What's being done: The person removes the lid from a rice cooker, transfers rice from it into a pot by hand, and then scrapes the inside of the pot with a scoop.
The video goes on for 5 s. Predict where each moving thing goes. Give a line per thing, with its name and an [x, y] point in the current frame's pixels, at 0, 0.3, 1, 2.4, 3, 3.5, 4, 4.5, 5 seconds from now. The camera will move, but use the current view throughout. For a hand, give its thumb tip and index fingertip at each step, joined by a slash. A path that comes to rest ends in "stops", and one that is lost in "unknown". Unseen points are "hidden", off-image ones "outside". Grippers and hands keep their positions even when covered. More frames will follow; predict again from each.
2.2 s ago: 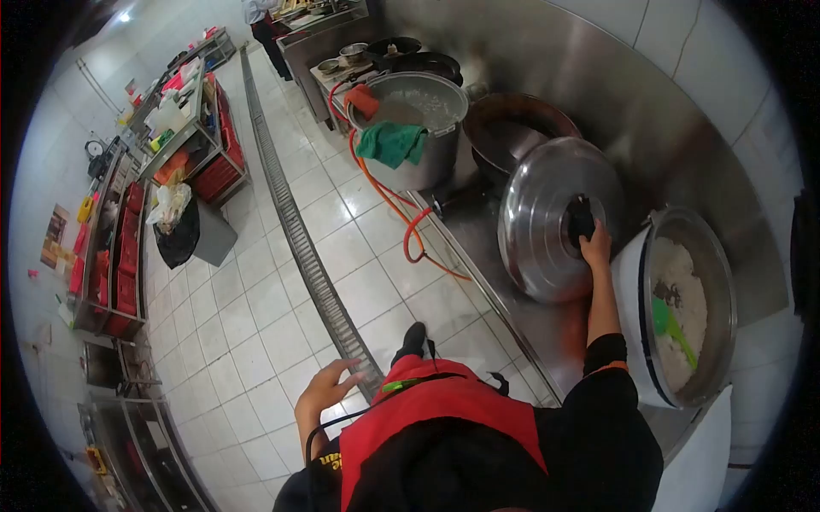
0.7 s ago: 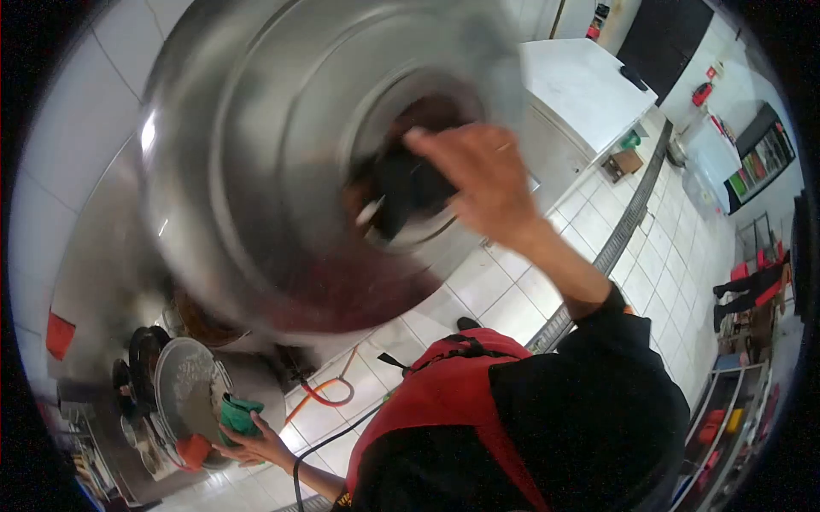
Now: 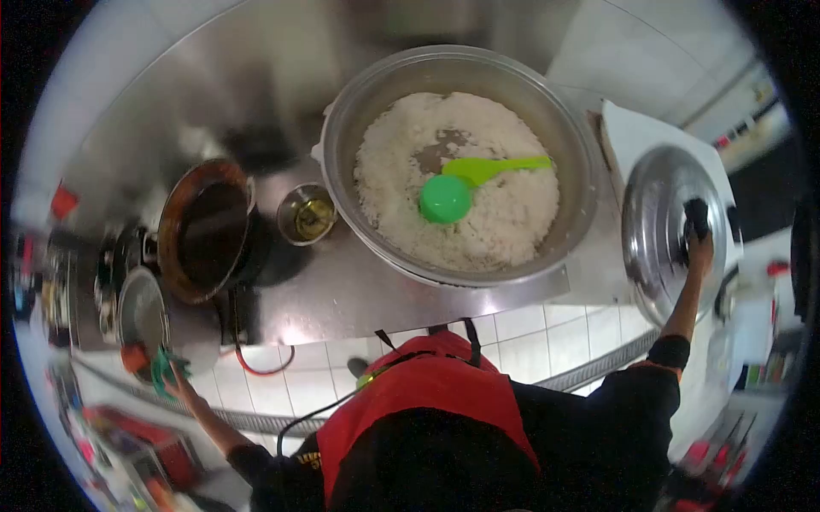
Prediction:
round steel lid with black handle: [674, 236] [658, 214] [643, 206] [492, 318] stops
large grey metal pot: [156, 323] [156, 323] [156, 323] [164, 348] [163, 408] [158, 415] [151, 378] stops
green cloth: [167, 371] [167, 371] [167, 371] [163, 384] [147, 440] [165, 481] [146, 444] [115, 446] [194, 458]
orange cloth: [135, 358] [135, 358] [135, 358] [156, 390] [161, 460] [163, 448] [156, 409] [172, 416] [185, 448]
left hand: [173, 361]/[161, 361] [178, 370]/[165, 360] [156, 379]/[155, 380] [139, 384]/[136, 380] [144, 455]/[140, 450] [138, 451]/[133, 438] [123, 416]/[123, 404] [127, 425]/[136, 433] [113, 438]/[116, 446]
right hand: [691, 226]/[704, 225] [670, 203]/[677, 202] [679, 158]/[684, 157] [179, 352]/[181, 334] [167, 403]/[168, 386] [156, 433]/[161, 422] [151, 400]/[156, 386] [150, 435]/[148, 430] [235, 435]/[247, 436]

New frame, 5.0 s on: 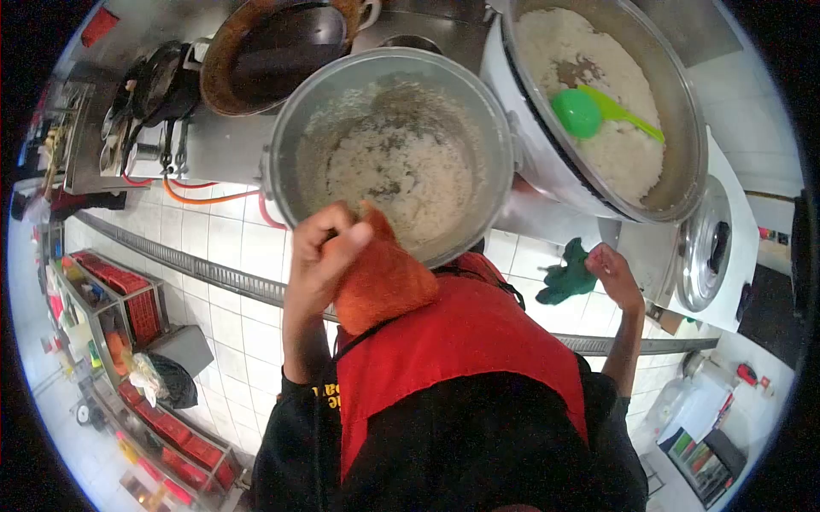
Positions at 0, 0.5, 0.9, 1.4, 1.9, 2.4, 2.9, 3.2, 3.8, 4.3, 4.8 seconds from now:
green cloth: [566, 274] [571, 226] stops
orange cloth: [382, 278] [542, 223] [625, 262] [592, 230] stops
green plastic bowl scoop: [577, 113] [577, 113] [577, 113] [577, 113] [571, 110] [577, 26] [385, 122] [349, 161] [381, 163] [615, 73] [372, 140]
left hand: [364, 225]/[341, 247] [600, 246]/[582, 238] [663, 265]/[655, 244] [317, 214]/[289, 212] [312, 209]/[281, 202] [295, 197]/[281, 185] [299, 195]/[285, 183] stops
right hand: [588, 258]/[591, 261] [689, 214]/[685, 212] [662, 275]/[658, 228] [632, 224]/[630, 217] [587, 127]/[570, 96] [597, 18]/outside [387, 126]/[385, 112] [360, 161]/[348, 143] [363, 145]/[352, 148] [618, 76]/[622, 46] [388, 131]/[362, 116]

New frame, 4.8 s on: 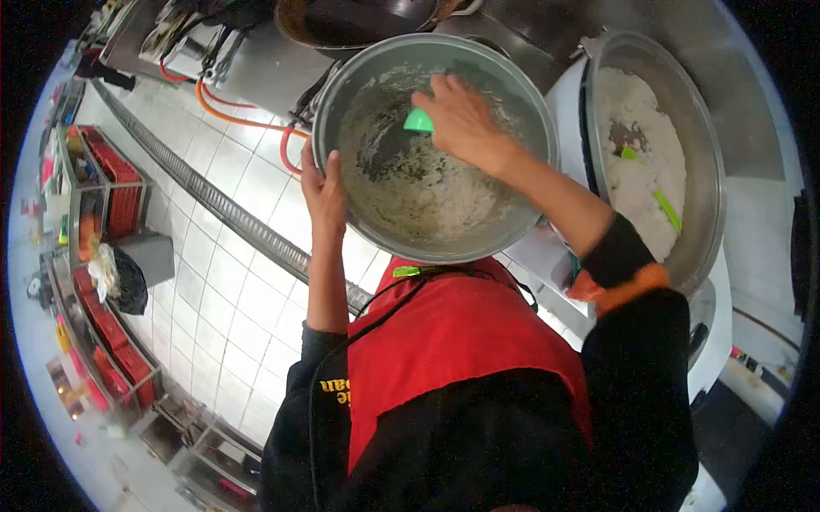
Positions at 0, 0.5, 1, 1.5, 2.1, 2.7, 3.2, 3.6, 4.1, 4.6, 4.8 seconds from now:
green plastic bowl scoop: [420, 120] [479, 215] [410, 195] [462, 123] [661, 167] [398, 131] [433, 204] [448, 109] [670, 162] [421, 112] [418, 109]
right hand: [440, 119]/[422, 93] [450, 184]/[460, 185] [394, 163]/[402, 166] [465, 56]/[445, 71] [647, 167]/[679, 149] [408, 130]/[411, 110] [405, 192]/[406, 192] [450, 70]/[432, 67] [667, 163]/[682, 129] [421, 121]/[426, 95] [407, 115]/[430, 100]

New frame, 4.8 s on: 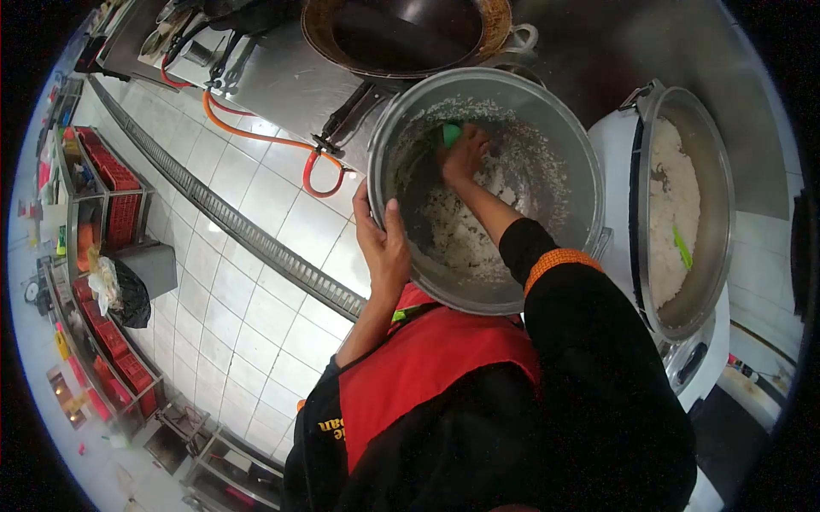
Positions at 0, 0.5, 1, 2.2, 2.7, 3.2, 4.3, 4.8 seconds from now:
green plastic bowl scoop: [451, 134] [470, 155] [455, 152] [509, 242] [442, 209] [555, 177] [437, 148] [425, 216]
right hand: [443, 143]/[467, 129] [488, 152]/[477, 129] [468, 154]/[463, 128] [494, 215]/[491, 201] [439, 182]/[435, 173] [574, 147]/[546, 121] [433, 158]/[450, 140] [432, 205]/[432, 191]

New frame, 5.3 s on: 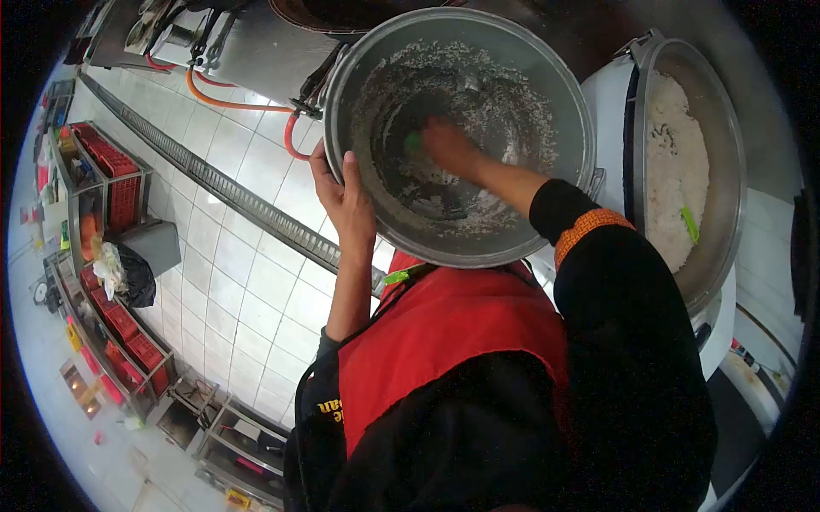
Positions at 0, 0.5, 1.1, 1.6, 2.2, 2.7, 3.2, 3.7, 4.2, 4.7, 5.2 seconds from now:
green plastic bowl scoop: [414, 143] [427, 141] [470, 92] [436, 86] [418, 131] [405, 166] [477, 93] [473, 152] [469, 207] [406, 125] [741, 168]
right hand: [432, 133]/[423, 117] [440, 147]/[425, 131] [476, 117]/[466, 94] [446, 99]/[442, 83] [446, 140]/[441, 125] [414, 158]/[406, 149] [456, 114]/[439, 98] [460, 144]/[447, 127] [446, 184]/[449, 174] [412, 104]/[407, 93] [748, 168]/[755, 142]

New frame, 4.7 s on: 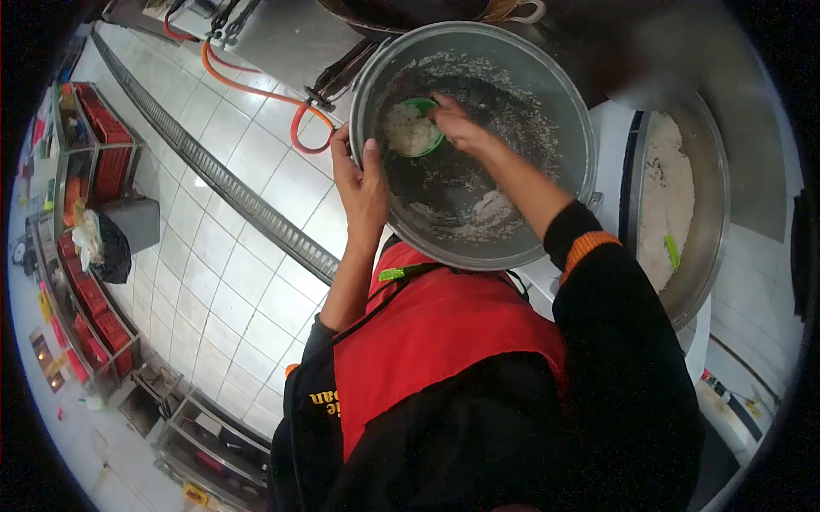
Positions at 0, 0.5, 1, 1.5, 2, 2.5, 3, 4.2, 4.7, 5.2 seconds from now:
green plastic bowl scoop: [415, 128] [728, 196] [457, 112] [390, 150] [397, 157] [386, 132] [407, 137] hidden hidden [406, 123]
right hand: [424, 109]/[420, 98] [734, 196]/[743, 174] [486, 101]/[472, 77] [394, 140]/[397, 122] [408, 141]/[406, 126] [390, 118]/[401, 106] [418, 128]/[431, 108] [482, 140]/[478, 117] [440, 141]/[435, 129] [421, 139]/[411, 127]

